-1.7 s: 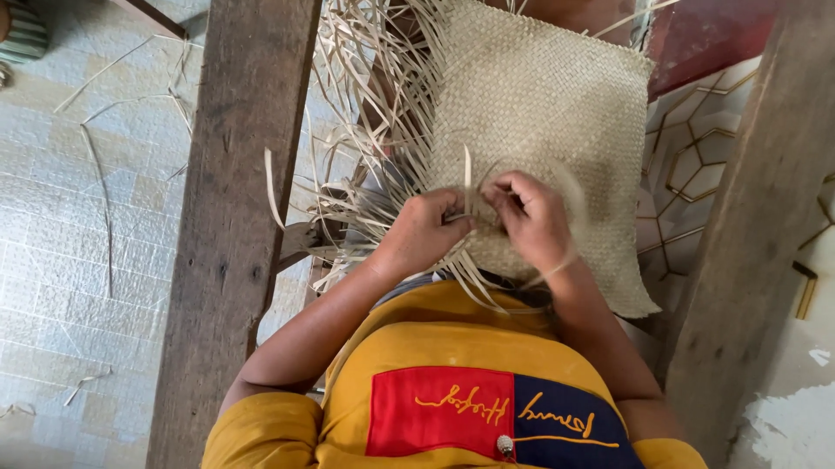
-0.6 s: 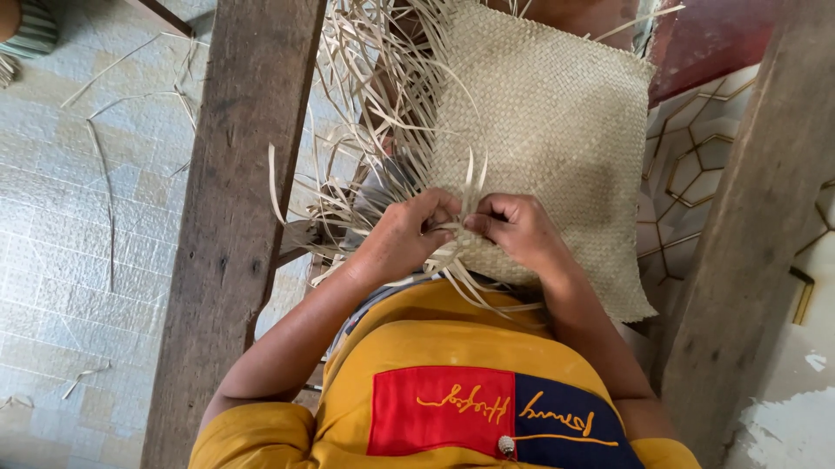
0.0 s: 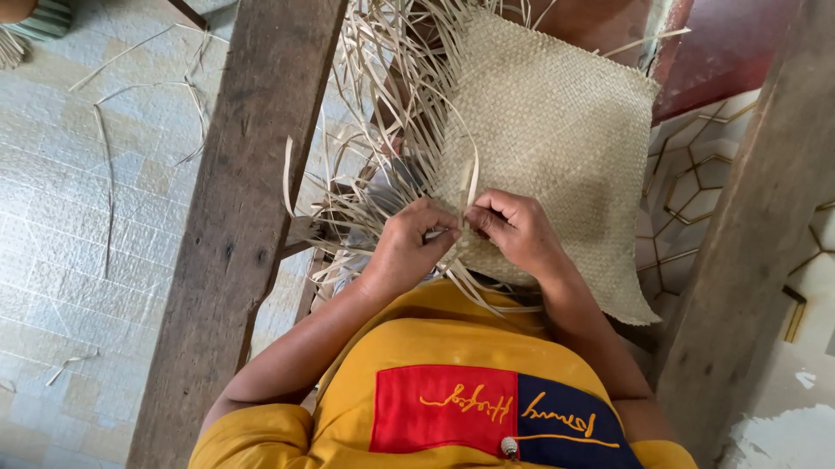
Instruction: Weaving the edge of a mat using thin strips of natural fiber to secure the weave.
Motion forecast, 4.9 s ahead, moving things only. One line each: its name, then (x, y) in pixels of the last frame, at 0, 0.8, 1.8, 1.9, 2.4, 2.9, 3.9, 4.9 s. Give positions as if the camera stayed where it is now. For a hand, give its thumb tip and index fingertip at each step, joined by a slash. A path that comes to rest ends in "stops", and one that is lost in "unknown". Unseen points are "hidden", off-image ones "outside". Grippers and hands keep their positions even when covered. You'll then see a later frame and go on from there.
left hand: (459, 229)/(462, 222) (460, 226)/(460, 219) (459, 213)/(457, 211) (460, 214)/(463, 210) (458, 215)/(462, 213) (460, 223)/(466, 215) (473, 219)/(456, 219) (443, 210)/(460, 203)
right hand: (463, 210)/(473, 226) (476, 224)/(473, 224) (476, 205)/(472, 204) (476, 202)/(475, 198) (471, 222)/(472, 220) (485, 212)/(495, 205) (462, 173)/(459, 149) (470, 208)/(467, 211)

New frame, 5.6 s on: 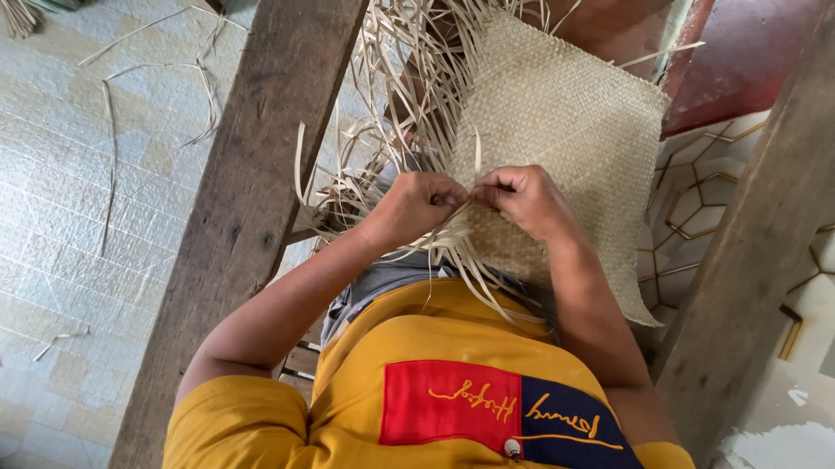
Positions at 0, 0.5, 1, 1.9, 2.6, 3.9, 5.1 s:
woven fiber mat with loose strips: (556, 164) (556, 163) (557, 164) (559, 156) (554, 159) (552, 168) (546, 178)
left hand: (455, 203)/(468, 197) (453, 203)/(469, 197) (456, 204)/(470, 200) (469, 204)/(469, 205) (467, 207)/(465, 210) (476, 208)/(473, 214) (499, 224)/(482, 234)
right hand: (471, 189)/(474, 197) (462, 190)/(462, 193) (470, 209)/(469, 203) (488, 222)/(487, 224) (486, 224)/(487, 221) (437, 242)/(447, 238) (502, 197)/(502, 200)

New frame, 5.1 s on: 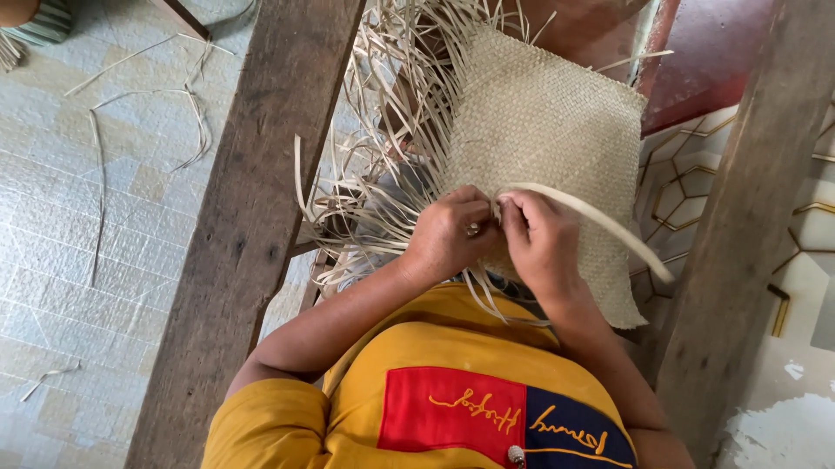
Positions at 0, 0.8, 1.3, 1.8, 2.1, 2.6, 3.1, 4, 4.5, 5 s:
woven fiber mat with loose strips: (540, 175) (556, 165) (558, 160) (552, 162) (548, 166) (548, 168) stops
left hand: (498, 222)/(482, 233) (498, 242)/(488, 218) (489, 237)/(487, 217) (482, 238)/(482, 225) (478, 235)/(478, 221) (479, 235)/(477, 221) (474, 231)/(478, 227) (479, 219)/(492, 218) (494, 240)/(495, 237) (487, 232)/(493, 229)
right hand: (500, 194)/(500, 197) (491, 236)/(494, 228) (483, 238)/(490, 230) (488, 231)/(486, 219) (480, 223)/(475, 221) (482, 213)/(480, 215) (484, 210)/(483, 214) (492, 222)/(494, 224) (497, 221)/(496, 228) (497, 217)/(495, 229)

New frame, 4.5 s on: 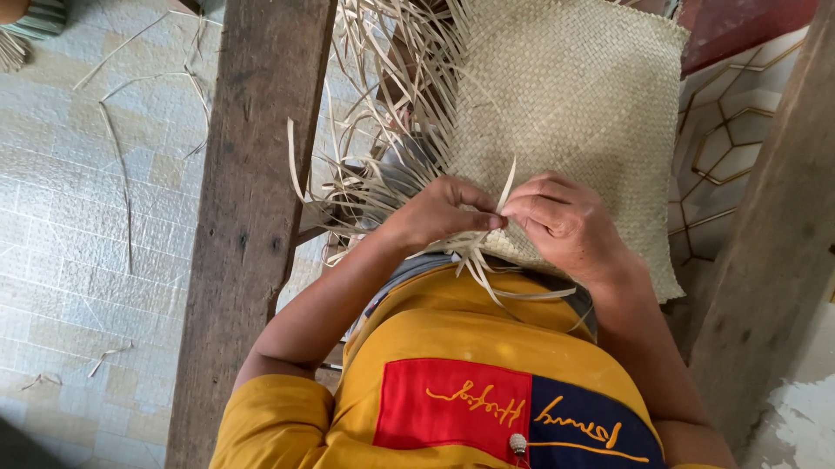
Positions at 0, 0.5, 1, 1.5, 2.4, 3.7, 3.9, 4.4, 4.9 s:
woven fiber mat with loose strips: (566, 146) (564, 146) (561, 146) (550, 147) (534, 150) (547, 170) (546, 166) (538, 156) (561, 136)
left hand: (503, 225)/(505, 220) (496, 216)/(503, 211) (494, 219)/(480, 216) (489, 226)/(481, 222) (477, 217)/(482, 212) (469, 227)/(470, 203) (465, 228)/(473, 203) (464, 278)/(457, 281) (428, 264)/(420, 307)
right hand: (505, 205)/(504, 214) (504, 201)/(502, 216) (499, 191)/(497, 203) (490, 203)/(490, 196) (481, 190)/(478, 186) (492, 244)/(502, 225) (488, 239)/(496, 230) (496, 254)/(503, 235) (623, 200)/(658, 186)

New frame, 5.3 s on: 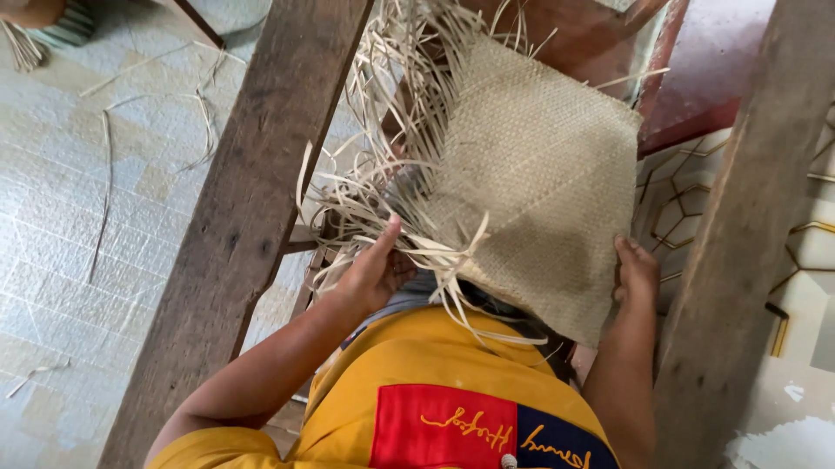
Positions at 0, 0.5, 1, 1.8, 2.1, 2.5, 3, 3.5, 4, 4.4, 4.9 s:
woven fiber mat with loose strips: (538, 185) (615, 115) (581, 88) (549, 150) (552, 134) (549, 159) (542, 160) (556, 158) stops
left hand: (395, 220)/(407, 244) (453, 150)/(445, 154) (369, 49)/(363, 52) (413, 311)/(434, 273) (481, 263)/(497, 216) (371, 168)/(362, 143) (365, 240)/(368, 243) (445, 188)/(462, 179) (445, 172)/(432, 126) stops
right hand: (619, 232)/(626, 240) (723, 151)/(715, 167) (768, 138)/outside (481, 226)/(507, 242) (519, 220)/(508, 194) (453, 253)/(435, 240) (441, 254)/(435, 240) (466, 159)/(465, 150) (468, 151)/(474, 161) (464, 136)/(466, 147) (461, 143)/(461, 148)

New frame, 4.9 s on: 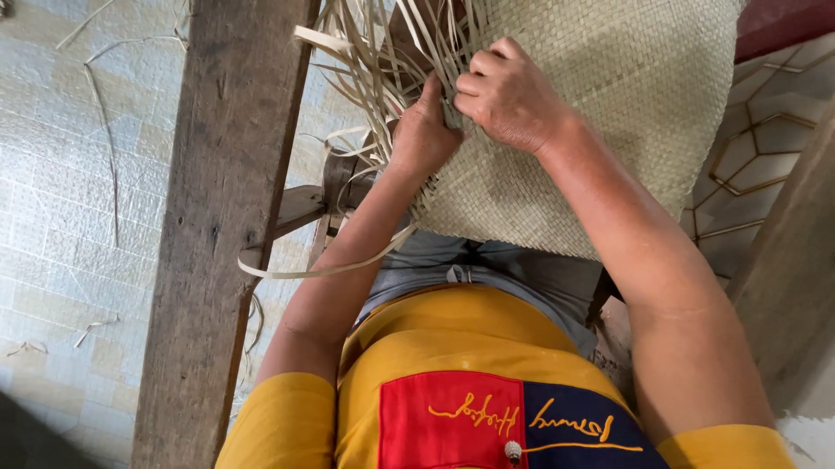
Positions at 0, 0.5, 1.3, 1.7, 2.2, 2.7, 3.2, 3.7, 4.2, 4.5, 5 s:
woven fiber mat with loose strips: (587, 107) (590, 108) (584, 130) (585, 133) (586, 120) (591, 113) (589, 112) (588, 106) stops
left hand: (448, 132)/(435, 67) (448, 136)/(441, 81) (464, 135)/(425, 76) (467, 133)/(426, 78) (463, 131)/(434, 78) (464, 139)/(430, 82) (468, 134)/(433, 80) (457, 139)/(440, 91) (470, 139)/(450, 108) stops
right hand: (467, 91)/(468, 99) (467, 68)/(472, 78) (512, 273)/(500, 261) (490, 243)/(481, 251) (521, 265)/(516, 268) (482, 111)/(462, 105) (477, 114)/(479, 123) (471, 115)/(472, 124) (474, 127)/(480, 133) (476, 137)/(482, 137) (476, 145)/(474, 144)

